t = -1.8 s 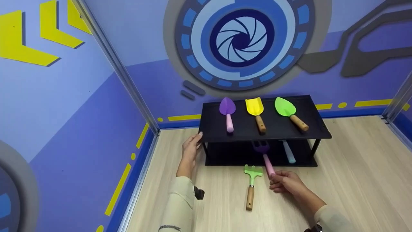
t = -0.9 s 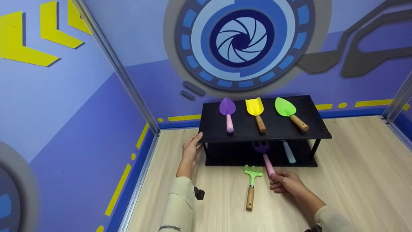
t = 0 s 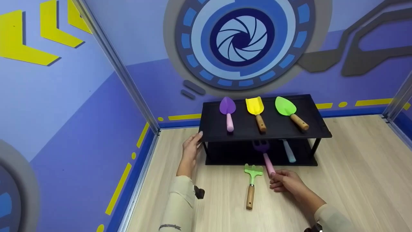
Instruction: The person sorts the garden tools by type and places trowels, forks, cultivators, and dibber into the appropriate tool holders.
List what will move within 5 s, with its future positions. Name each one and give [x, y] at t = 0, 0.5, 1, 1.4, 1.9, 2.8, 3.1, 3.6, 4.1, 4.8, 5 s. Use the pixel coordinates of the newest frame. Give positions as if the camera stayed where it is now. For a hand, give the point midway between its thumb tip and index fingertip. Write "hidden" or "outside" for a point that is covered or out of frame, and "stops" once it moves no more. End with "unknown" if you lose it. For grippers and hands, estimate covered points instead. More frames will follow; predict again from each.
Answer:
purple garden fork with pink handle: [267, 159] [267, 158] [266, 157] [266, 156] [265, 155] [264, 153] [263, 151] [262, 148] stops
right hand: [273, 176] [272, 176] [272, 174] [271, 174] [270, 172] [268, 169] [268, 169] [267, 166] [267, 166] [269, 174] [268, 180]

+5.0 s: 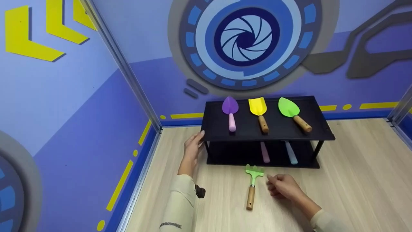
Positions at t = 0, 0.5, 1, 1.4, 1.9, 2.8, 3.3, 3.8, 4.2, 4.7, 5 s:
green rake with wooden handle: [252, 186] [252, 186] [252, 186] [252, 186] [250, 184] [244, 177] [243, 172] [241, 168] [240, 167] stops
right hand: [269, 181] [257, 194] [256, 196] [257, 194] [252, 191] [246, 184] [245, 178] [244, 174] [243, 173] stops

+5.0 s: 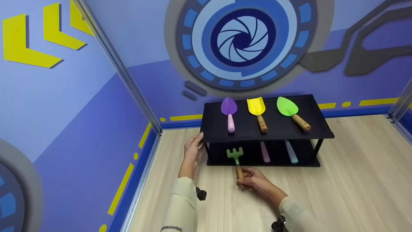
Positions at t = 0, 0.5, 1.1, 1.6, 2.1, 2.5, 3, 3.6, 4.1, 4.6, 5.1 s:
green rake with wooden handle: [238, 166] [237, 164] [237, 164] [237, 163] [236, 163] [236, 163] [236, 162] [236, 160] [235, 158] [235, 156] [234, 155]

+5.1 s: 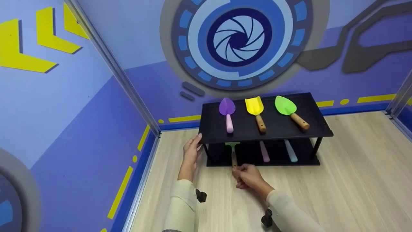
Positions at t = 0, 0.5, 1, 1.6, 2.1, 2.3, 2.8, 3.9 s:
green rake with wooden handle: [234, 155] [234, 153] [234, 151] [234, 149] stops

